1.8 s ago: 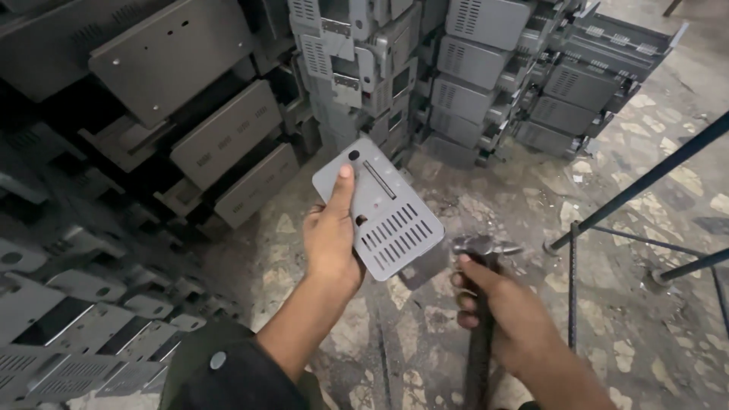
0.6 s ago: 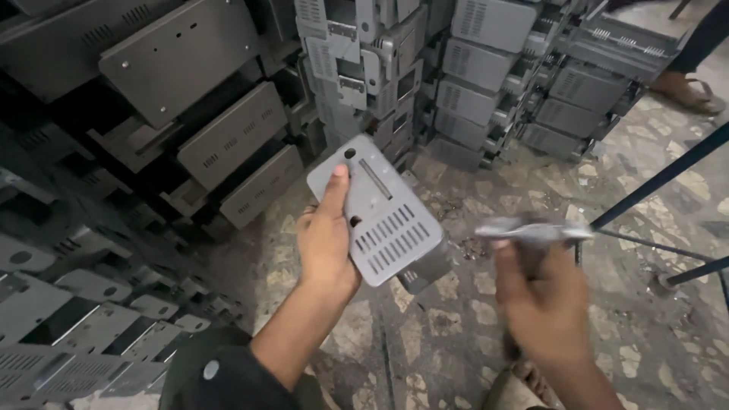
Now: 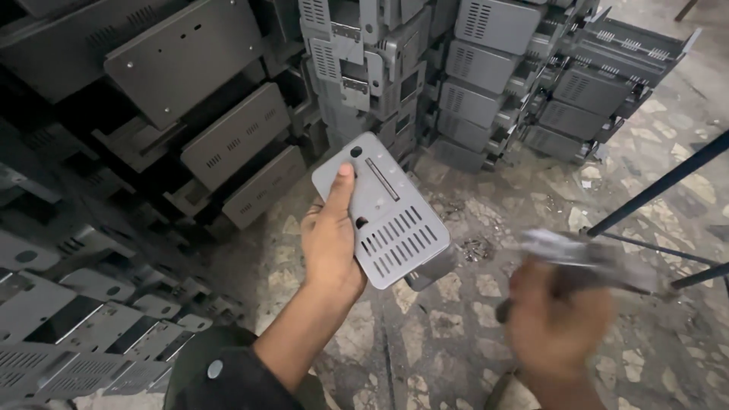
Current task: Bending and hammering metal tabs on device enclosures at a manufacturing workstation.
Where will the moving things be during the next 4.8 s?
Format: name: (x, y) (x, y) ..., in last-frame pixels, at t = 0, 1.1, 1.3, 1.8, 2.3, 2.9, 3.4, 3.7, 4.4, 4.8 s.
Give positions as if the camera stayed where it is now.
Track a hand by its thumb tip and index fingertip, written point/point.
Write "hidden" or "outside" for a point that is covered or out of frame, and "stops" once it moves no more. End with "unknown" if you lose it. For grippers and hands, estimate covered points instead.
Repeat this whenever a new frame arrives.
cross-peen hammer with dark handle: (569, 277) (532, 258) (555, 235) (559, 224) (560, 228) (598, 216) (613, 218) (589, 244) (564, 244) (580, 234)
grey vented metal enclosure: (383, 213) (387, 214) (391, 218) (397, 233) (422, 256) (423, 251) (431, 254) (432, 248) (427, 241) (423, 244)
left hand: (340, 174)/(352, 184) (353, 172)/(362, 181) (359, 176)/(370, 187) (385, 190)/(390, 191) (426, 229)/(426, 223) (422, 216)/(418, 221) (433, 224)/(432, 220) (452, 244)/(444, 235) (438, 238)/(434, 225) (438, 235)/(433, 225)
right hand: (540, 257)/(540, 238) (516, 250)/(527, 239) (549, 236)/(549, 203) (549, 240)/(565, 193) (545, 249)/(556, 198) (595, 234)/(629, 169) (609, 235)/(637, 167) (584, 267)/(589, 200) (560, 270)/(561, 205) (570, 255)/(581, 196)

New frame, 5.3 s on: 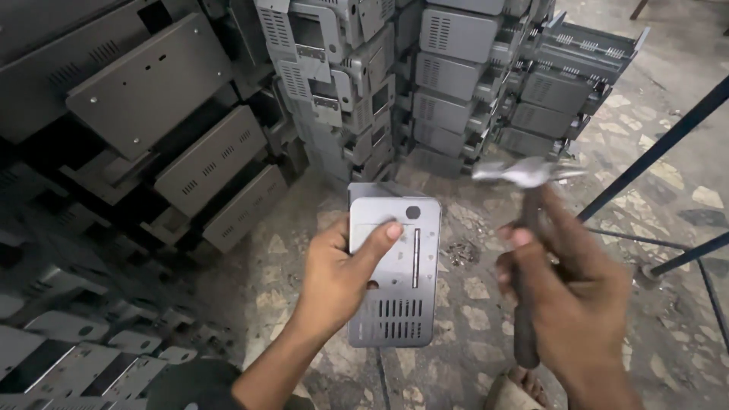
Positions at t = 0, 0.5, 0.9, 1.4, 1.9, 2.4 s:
cross-peen hammer with dark handle: (530, 224) (520, 240) (516, 244) (484, 251) (460, 266) (445, 266)
grey vented metal enclosure: (393, 266) (353, 233) (332, 222) (337, 217) (328, 220) (335, 223)
left hand: (390, 232)/(393, 233) (319, 194)/(332, 203) (277, 188)/(304, 199) (282, 183)/(305, 195) (277, 181)/(300, 193) (277, 192)/(297, 199)
right hand: (518, 243)/(545, 181) (513, 260)/(535, 197) (508, 263)/(546, 209) (471, 277)/(496, 216) (454, 290)/(454, 231) (431, 288)/(448, 236)

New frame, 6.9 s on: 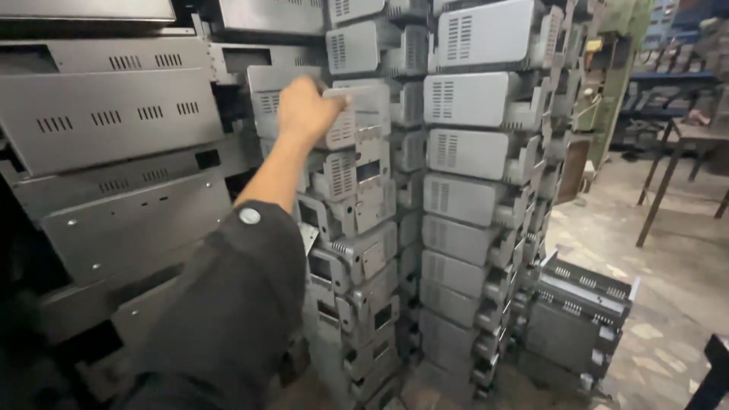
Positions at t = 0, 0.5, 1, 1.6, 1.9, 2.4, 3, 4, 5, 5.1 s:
grey vented metal enclosure: (325, 110) (367, 196) outside outside outside outside outside outside outside outside
left hand: (342, 101)/(317, 95) (361, 162)/(340, 163) outside outside outside outside outside outside outside outside

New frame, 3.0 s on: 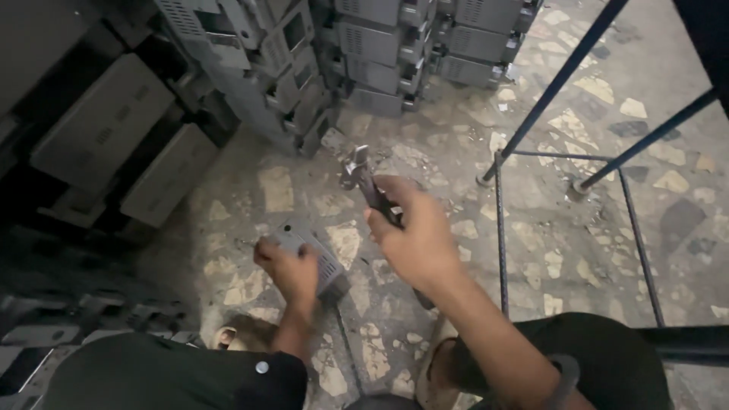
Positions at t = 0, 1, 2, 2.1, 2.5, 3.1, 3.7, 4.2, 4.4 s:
cross-peen hammer with dark handle: (380, 207) (374, 122) (370, 120) (392, 94) (386, 92) (372, 118) (385, 98) (370, 112) (358, 139)
grey vented metal enclosure: (310, 262) (244, 141) (287, 183) (286, 180) (286, 179) (288, 181) (290, 181) (284, 175) (276, 175)
left hand: (303, 249)/(266, 239) (209, 97)/(228, 130) (262, 142)/(274, 180) (257, 142)/(271, 180) (254, 136)/(269, 174) (264, 135)/(276, 175) (265, 134)/(277, 176) (251, 131)/(268, 170) (244, 130)/(261, 174)
right hand: (370, 213)/(377, 181) (364, 126)/(368, 93) (355, 125)/(364, 92) (377, 98)/(399, 70) (371, 97)/(395, 62) (369, 123)/(376, 85) (372, 106)/(390, 60) (359, 122)/(374, 81) (347, 139)/(359, 104)

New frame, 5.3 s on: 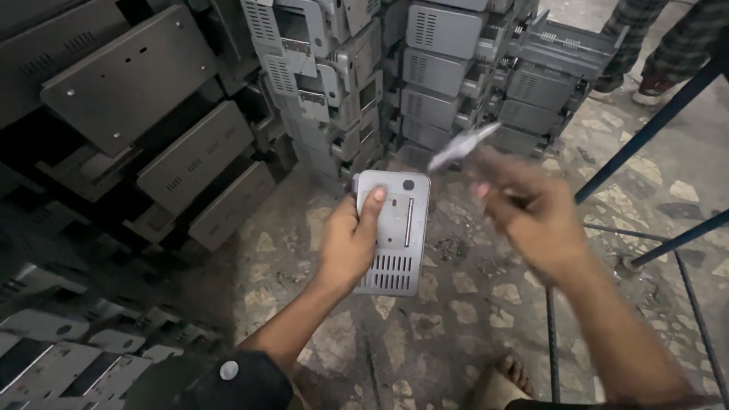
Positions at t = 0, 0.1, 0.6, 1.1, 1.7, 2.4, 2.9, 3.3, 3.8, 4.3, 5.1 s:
cross-peen hammer with dark handle: (494, 184) (494, 186) (505, 178) (494, 181) (433, 216) (475, 188) (474, 191) (464, 200) (470, 188) (445, 211) (455, 211)
grey vented metal enclosure: (392, 232) (391, 235) (384, 230) (364, 206) (332, 198) (333, 191) (329, 189) (331, 189) (336, 185) (330, 186) (336, 189)
left hand: (380, 191)/(375, 224) (381, 195)/(376, 224) (367, 192)/(366, 225) (335, 170)/(344, 202) (278, 161)/(288, 186) (273, 163)/(296, 183) (268, 167)/(293, 184) (269, 169)/(293, 184) (276, 162)/(300, 178) (272, 160)/(297, 177) (306, 164)/(321, 170)
right hand: (488, 184)/(502, 148) (489, 192)/(495, 157) (496, 188)/(515, 153) (483, 185)/(499, 158) (425, 229)/(434, 184) (458, 204)/(469, 157) (459, 214)/(487, 166) (438, 223)/(468, 180) (461, 204)/(483, 164) (442, 224)/(452, 169) (433, 211)/(448, 179)

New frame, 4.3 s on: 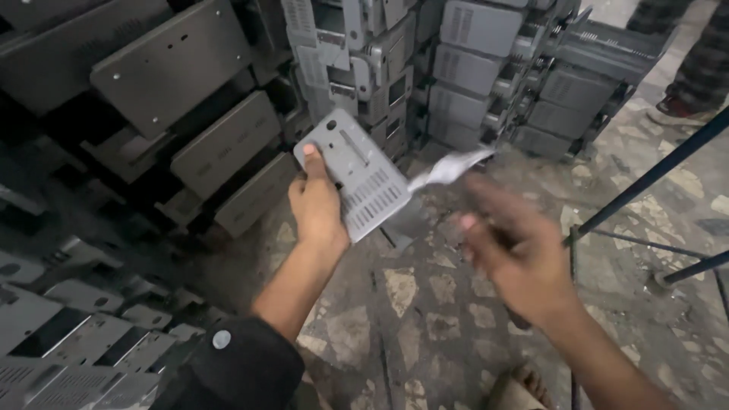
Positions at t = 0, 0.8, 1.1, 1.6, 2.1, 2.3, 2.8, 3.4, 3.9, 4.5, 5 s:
cross-peen hammer with dark handle: (478, 211) (487, 212) (512, 230) (516, 232) (547, 240) (539, 246) (494, 272) (531, 215) (566, 201) (528, 225) (540, 211)
grey vented metal enclosure: (358, 180) (364, 183) (404, 214) (444, 222) (486, 186) (468, 199) (434, 200) (399, 244) (416, 257) stops
left hand: (304, 150)/(325, 169) (338, 156)/(350, 164) (421, 201)/(378, 214) (371, 152)/(362, 160) (353, 147)/(383, 172) (361, 150)/(385, 157) (412, 190)/(412, 172) (421, 215)/(404, 214) (438, 230)/(426, 226) (442, 226)/(425, 225) (443, 225)/(424, 224)
right hand: (475, 224)/(489, 170) (465, 211)/(481, 180) (481, 206)/(488, 241) (493, 203)/(488, 218) (561, 191)/(527, 193) (533, 206)/(511, 212) (485, 221)/(472, 236) (503, 193)/(510, 223) (532, 180)/(537, 200) (500, 201)/(511, 212) (511, 187)/(511, 209)

